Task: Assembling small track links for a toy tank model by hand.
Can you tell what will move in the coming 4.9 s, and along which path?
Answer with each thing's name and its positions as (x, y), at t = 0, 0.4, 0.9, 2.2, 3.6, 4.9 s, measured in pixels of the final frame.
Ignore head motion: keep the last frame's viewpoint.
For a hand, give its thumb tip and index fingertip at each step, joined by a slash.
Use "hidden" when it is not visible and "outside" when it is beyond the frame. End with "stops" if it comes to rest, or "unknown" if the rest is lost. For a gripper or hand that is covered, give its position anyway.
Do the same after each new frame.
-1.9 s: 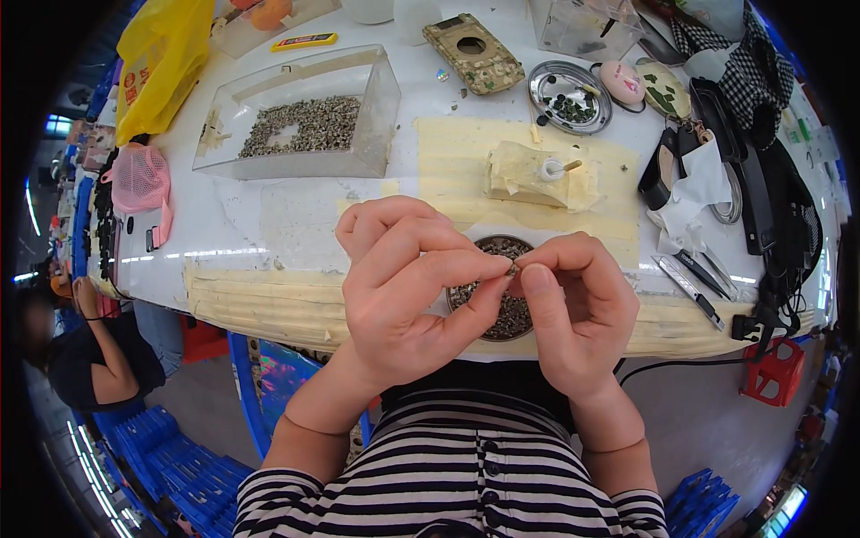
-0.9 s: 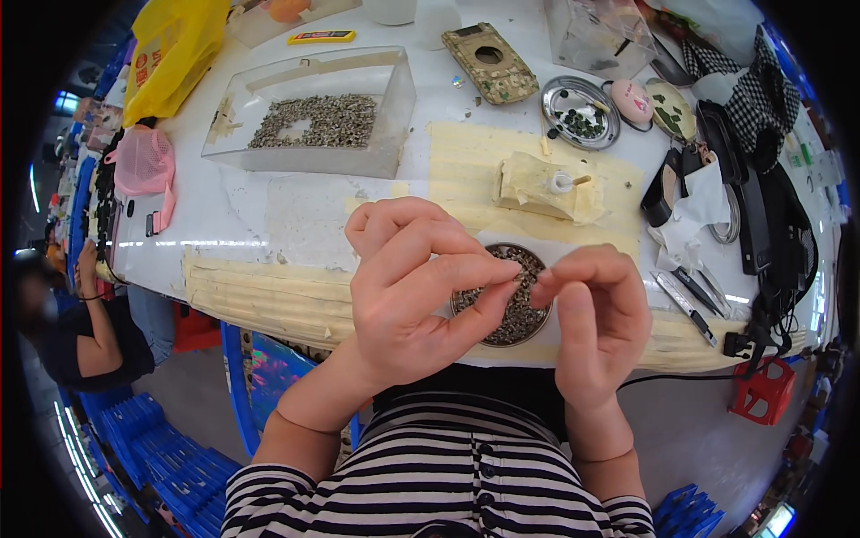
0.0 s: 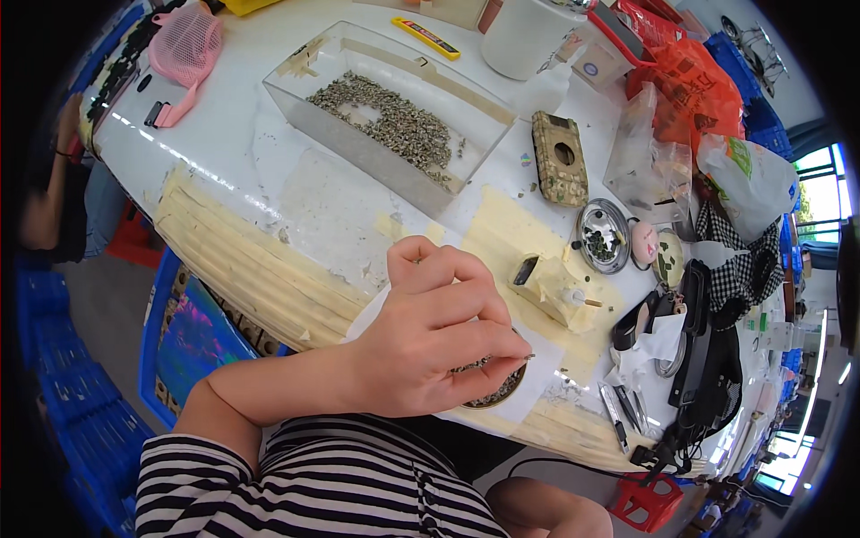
small toy tank track link: (528, 356) (530, 355) (526, 356) (504, 329) (506, 335) (510, 342)
thin wooden glue applicator stick: (591, 303) (591, 303) (591, 303) (590, 300) (565, 348) (591, 298)
left hand: (497, 357)/(517, 348) (498, 357)/(520, 350) (494, 357)/(516, 350) (476, 331)/(494, 322) (477, 336)/(499, 328) (477, 341)/(498, 332)
right hand: outside outside outside (592, 306)/(607, 304) (566, 339)/(572, 342) (509, 338)/(523, 344)

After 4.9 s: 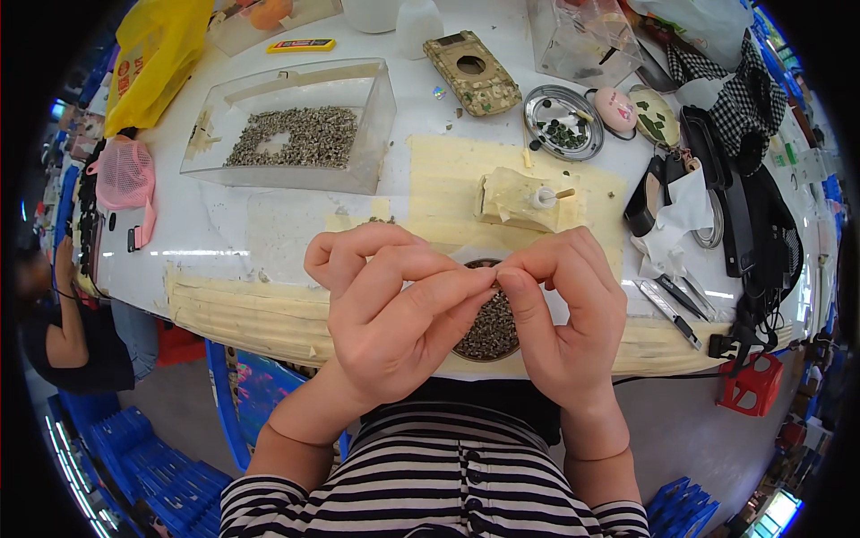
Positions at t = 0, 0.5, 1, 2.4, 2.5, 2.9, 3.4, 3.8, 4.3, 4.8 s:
thin wooden glue applicator stick: (564, 194) (564, 194) (564, 194) (564, 194) (564, 194) (564, 194) (573, 202) (558, 269) stops
right hand: (492, 275)/(509, 275) (498, 280)/(504, 275) (498, 285)/(502, 285) (500, 289)/(498, 275) (504, 287)/(506, 271) (583, 225)/(597, 206) (582, 212)/(598, 204) (548, 263)/(562, 257) (539, 262)/(556, 253) (545, 256)/(562, 253)

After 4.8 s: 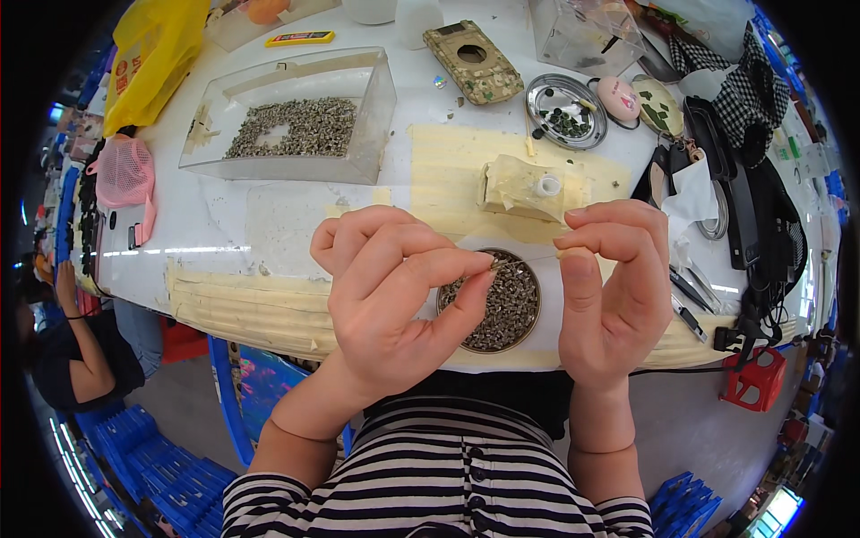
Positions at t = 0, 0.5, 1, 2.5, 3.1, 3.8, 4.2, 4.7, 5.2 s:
small toy tank track link: (493, 265) (492, 268) (488, 268) (479, 275) (491, 277) (498, 266) (501, 272) stops
thin wooden glue applicator stick: (559, 253) (568, 179) stops
left hand: (463, 274)/(469, 261) (469, 277)/(474, 262) (467, 277)/(466, 262) (458, 277)/(466, 267) (468, 280)/(476, 268) (475, 276)/(479, 264) (477, 282)/(478, 273) (478, 285)/(482, 274) (482, 282)/(486, 275)
right hand: (551, 245)/(567, 242) (585, 184)/(601, 171) (500, 291)/(502, 260) (491, 296)/(510, 271) (495, 289)/(505, 268) (506, 286)/(514, 266) (501, 282)/(506, 262) (504, 280)/(505, 266) (505, 281)/(512, 272)

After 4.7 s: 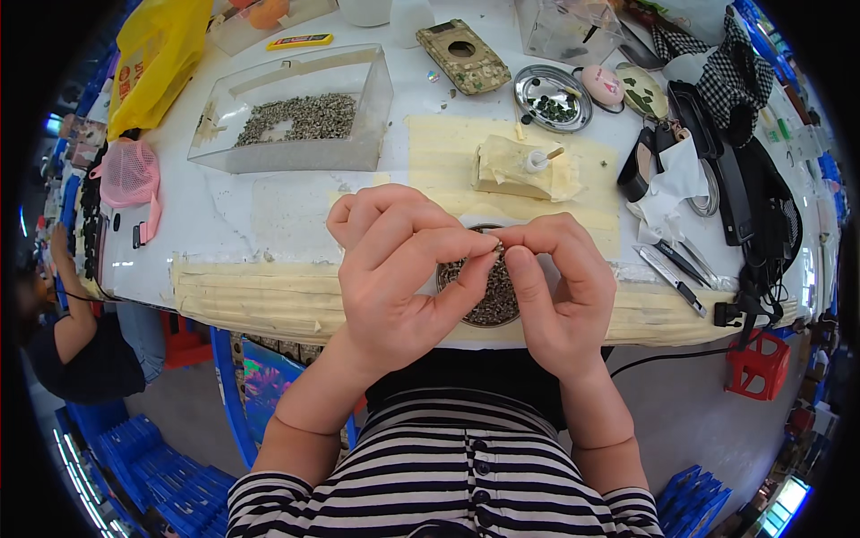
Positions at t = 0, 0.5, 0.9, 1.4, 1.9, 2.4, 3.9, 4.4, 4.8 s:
left hand: (476, 260)/(479, 245) (479, 256)/(483, 245) (462, 249)/(470, 234) (460, 256)/(467, 238) (474, 258)/(476, 243) stops

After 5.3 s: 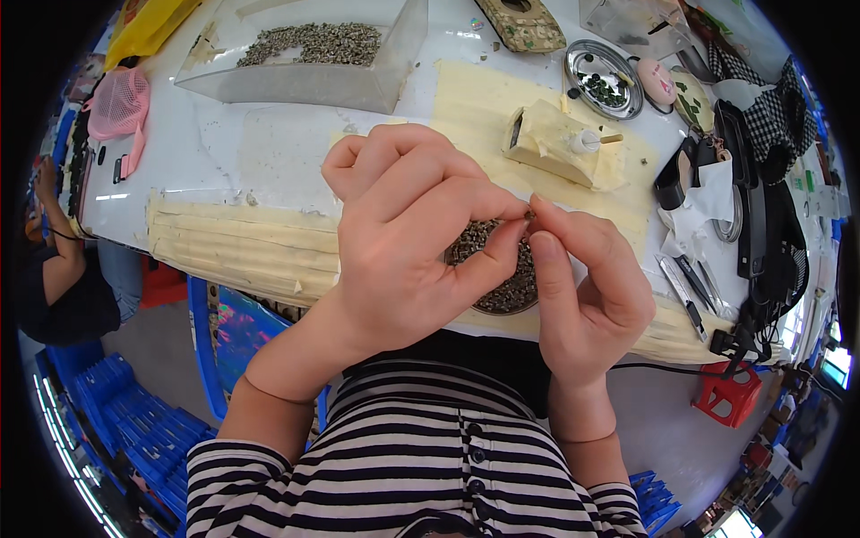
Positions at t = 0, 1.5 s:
small toy tank track link: (528, 215) (526, 239)
left hand: (491, 223)/(500, 206) (489, 250)/(503, 224)
right hand: (524, 237)/(537, 200) (515, 252)/(528, 210)

